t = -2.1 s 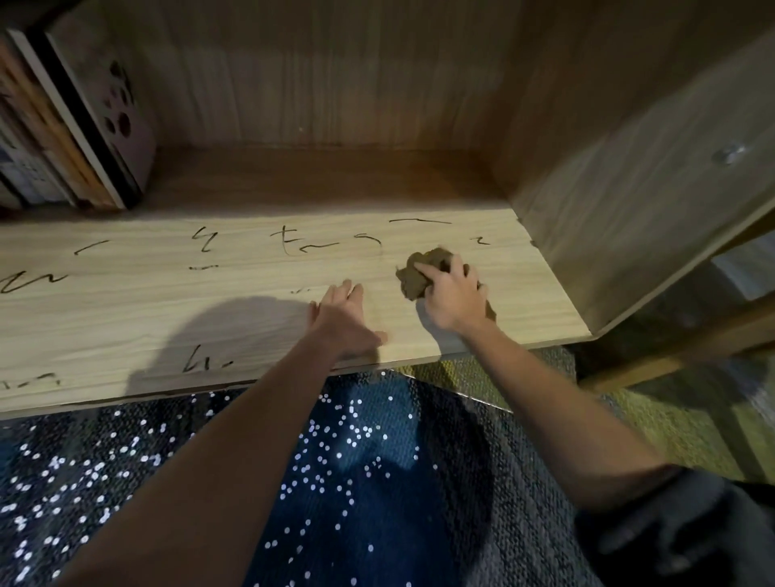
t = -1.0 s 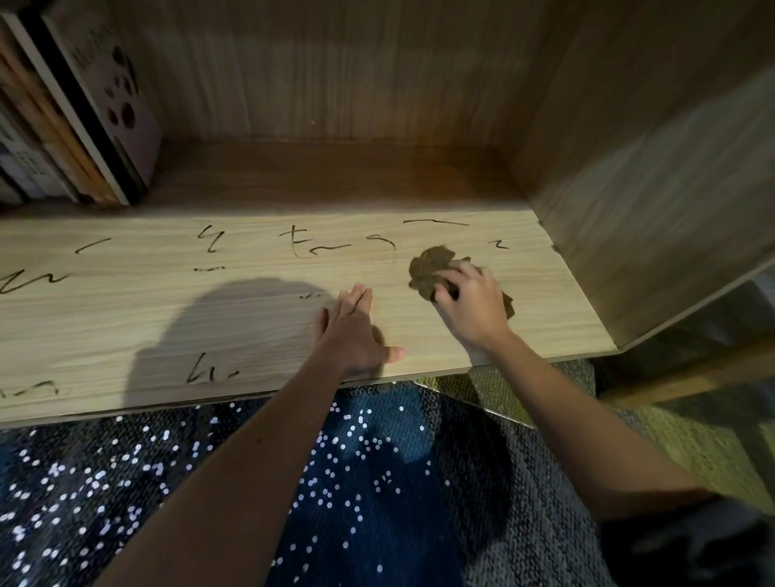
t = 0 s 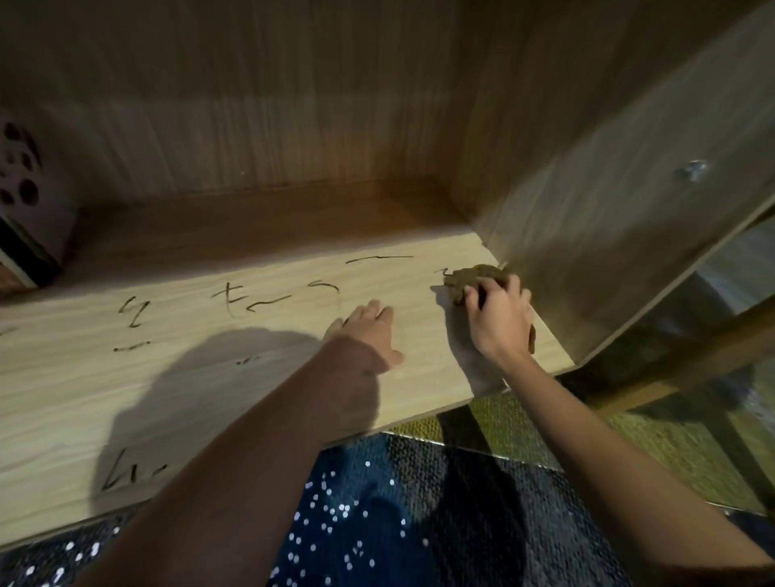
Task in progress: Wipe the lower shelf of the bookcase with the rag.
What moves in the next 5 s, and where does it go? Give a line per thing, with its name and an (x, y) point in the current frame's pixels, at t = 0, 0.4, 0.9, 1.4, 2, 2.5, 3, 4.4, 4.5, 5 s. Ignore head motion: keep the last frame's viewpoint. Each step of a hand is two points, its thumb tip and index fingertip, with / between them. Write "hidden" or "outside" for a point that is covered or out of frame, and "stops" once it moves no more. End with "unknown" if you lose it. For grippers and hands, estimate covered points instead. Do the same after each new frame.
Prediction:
olive-brown rag: (487, 290) (426, 269) (432, 293) (440, 277) (381, 269) (398, 248) (408, 247) (370, 289) (381, 269) (334, 285)
left hand: (402, 350)/(389, 297) (411, 361)/(389, 292) (412, 359)/(390, 289) (416, 360)/(393, 289) (354, 384)/(313, 303) (354, 388)/(309, 304) (353, 389)/(306, 303) (342, 391)/(315, 307) stops
right hand: (476, 284)/(480, 279) (412, 274)/(411, 259) (427, 304)/(418, 286) (434, 283)/(427, 264) (379, 280)/(367, 268) (397, 254)/(385, 241) (404, 257)/(397, 244) (369, 298)/(354, 279) (375, 274)/(367, 259) (330, 293)/(314, 276)

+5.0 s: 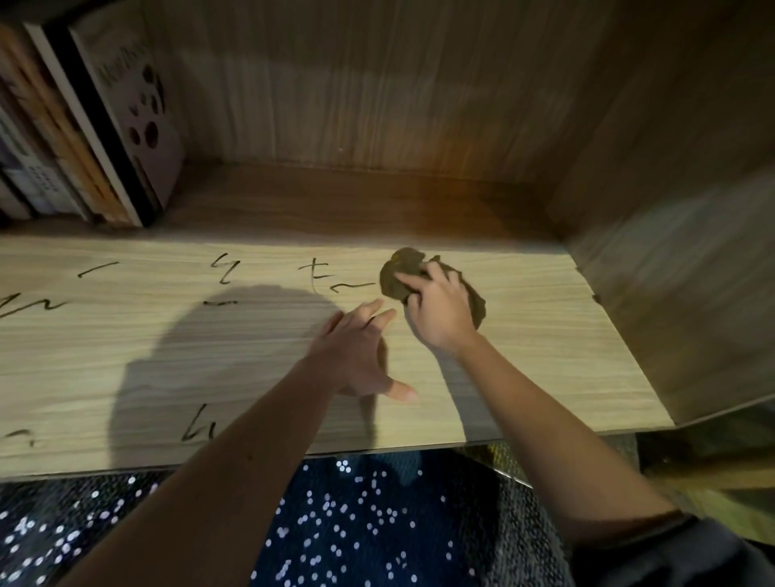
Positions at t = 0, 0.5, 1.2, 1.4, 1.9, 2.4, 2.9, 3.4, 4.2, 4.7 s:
olive-brown rag: (419, 281) (441, 271) (396, 332) (346, 334) (361, 349) (405, 356) (380, 325) (343, 346) (328, 352) (322, 289)
left hand: (418, 393)/(397, 300) (393, 395)/(376, 327) (332, 427)/(314, 311) (335, 425)/(304, 311) (339, 419)/(314, 373) (335, 428)/(307, 312) (338, 424)/(305, 310) (341, 423)/(304, 313) (347, 359)/(336, 321) (323, 284)/(339, 262)
right hand: (414, 288)/(399, 268) (437, 278)/(424, 261) (394, 347)/(378, 317) (337, 354)/(319, 321) (363, 368)/(342, 335) (407, 376)/(391, 340) (370, 344)/(358, 311) (337, 374)/(312, 342) (393, 305)/(398, 279) (391, 301)/(394, 275)

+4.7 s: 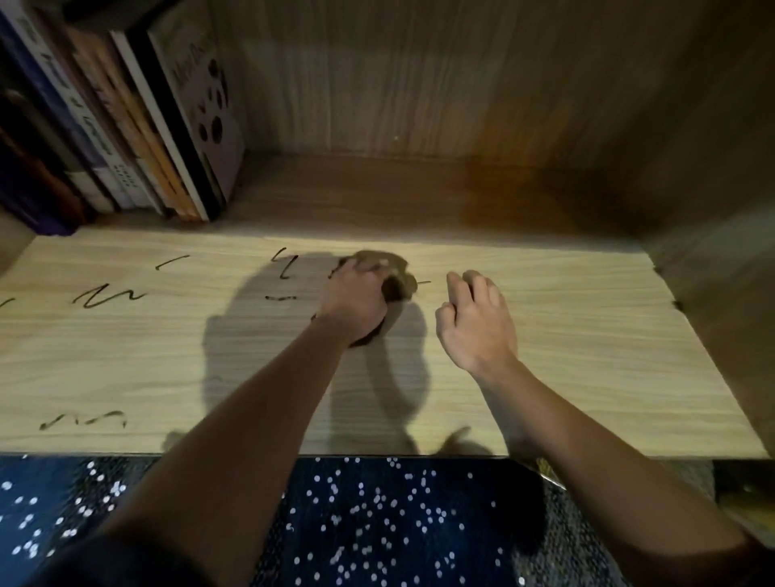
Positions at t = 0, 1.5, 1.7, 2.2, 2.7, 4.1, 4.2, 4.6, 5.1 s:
olive-brown rag: (378, 286) (361, 277) (412, 270) (424, 283) (387, 336) (389, 421) (386, 384) (378, 413) (400, 395)
left hand: (379, 281)/(395, 258) (359, 269)/(376, 247) (414, 268)/(436, 249) (420, 280)/(447, 269) (385, 319)/(415, 301) (397, 410)/(420, 397) (387, 358)/(404, 345) (389, 388)/(410, 369) (403, 362)/(406, 334)
right hand: (448, 301)/(451, 272) (447, 301)/(452, 270) (454, 302)/(456, 271) (459, 300)/(457, 271) (452, 361)/(453, 321) (452, 377)/(452, 332) (449, 378)/(451, 333) (448, 378)/(449, 331) (473, 352)/(454, 330)

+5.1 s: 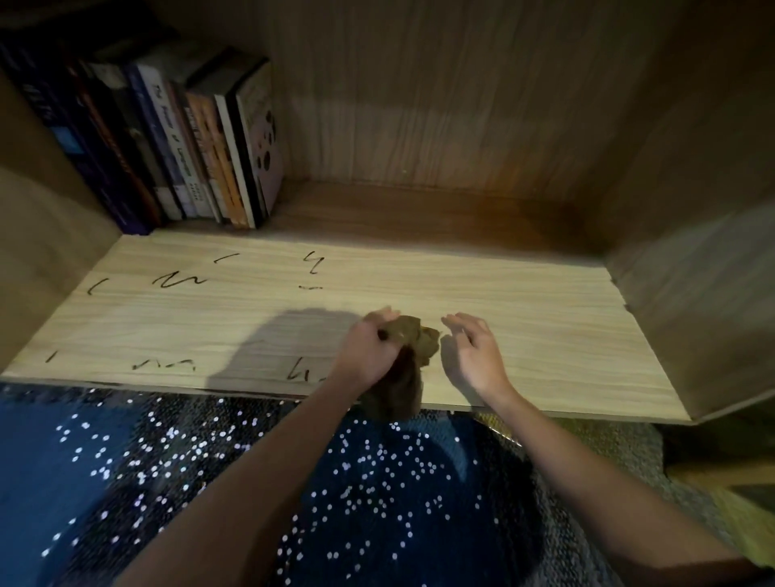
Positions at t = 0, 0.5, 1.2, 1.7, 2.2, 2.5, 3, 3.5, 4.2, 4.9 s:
olive-brown rag: (400, 361) (387, 333) (322, 382) (373, 360) (339, 362) (330, 362) (333, 366) (274, 413) (278, 403) (342, 267)
left hand: (402, 334)/(405, 316) (278, 371)/(281, 351) (257, 408)/(268, 361) (250, 424)/(254, 356) (250, 421)/(252, 356) (256, 420)/(252, 353) (253, 422)/(254, 358) (257, 422)/(257, 359) (241, 372)/(263, 346) (273, 333)/(268, 289)
right hand: (457, 332)/(443, 317) (368, 343)/(370, 305) (336, 385)/(306, 363) (385, 371)/(370, 337) (344, 376)/(324, 345) (341, 362)/(323, 341) (345, 366)/(327, 336) (289, 414)/(259, 400) (294, 388)/(269, 390) (328, 269)/(328, 248)

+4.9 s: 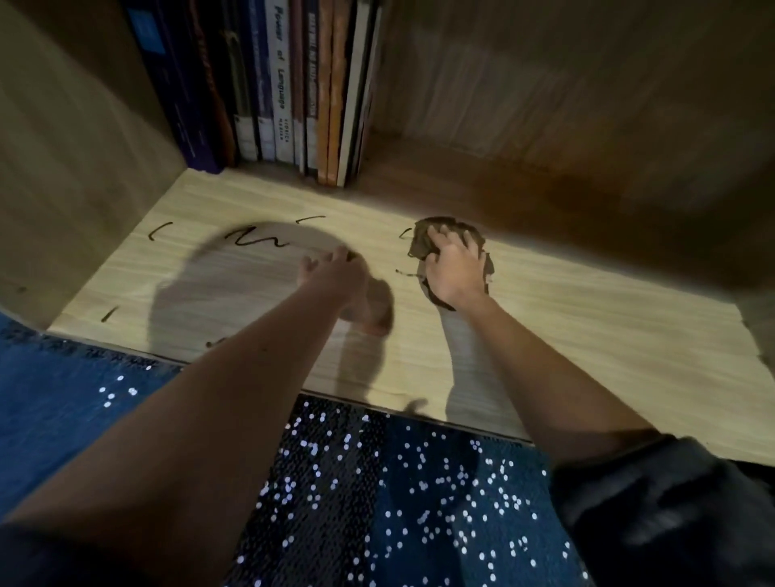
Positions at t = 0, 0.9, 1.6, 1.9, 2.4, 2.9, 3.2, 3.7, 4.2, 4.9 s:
olive-brown rag: (446, 251) (452, 237) (382, 371) (382, 497) (329, 415) (354, 323) (355, 362) (242, 360) (342, 350) (272, 335)
left hand: (365, 319)/(358, 263) (388, 330)/(359, 249) (319, 324)/(323, 306) (291, 355)/(314, 305) (233, 369)/(259, 323) (211, 345)/(236, 290) (186, 385)/(213, 310) (160, 376)/(199, 301) (138, 369)/(199, 297) (94, 394)/(109, 304)
right hand: (430, 251)/(430, 225) (449, 234)/(436, 214) (405, 385)/(365, 369) (408, 494)/(367, 495) (359, 428)/(316, 402) (377, 321)/(350, 284) (376, 379)/(375, 332) (279, 394)/(238, 331) (355, 379)/(333, 319) (270, 364)/(253, 299)

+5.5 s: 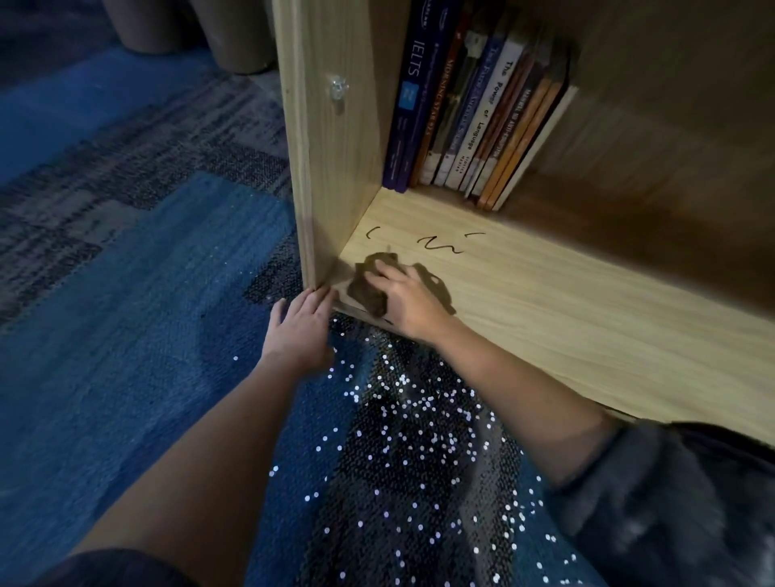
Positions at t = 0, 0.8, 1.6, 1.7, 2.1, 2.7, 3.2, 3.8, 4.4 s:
olive-brown rag: (387, 284) (379, 304) (398, 386) (419, 344) (422, 306) (405, 260) (419, 254) (451, 253) (458, 256)
left hand: (331, 340)/(331, 276) (320, 322)/(330, 278) (343, 328)/(357, 291) (353, 322)/(363, 287) (366, 281)/(367, 259) (437, 271)/(406, 233) (426, 257)/(436, 233) (461, 257)/(473, 233) (447, 254)/(481, 250)
right hand: (393, 303)/(363, 269) (395, 316)/(352, 287) (427, 374)/(387, 359) (450, 335)/(416, 315) (438, 293)/(446, 260) (488, 279)/(500, 262) stops

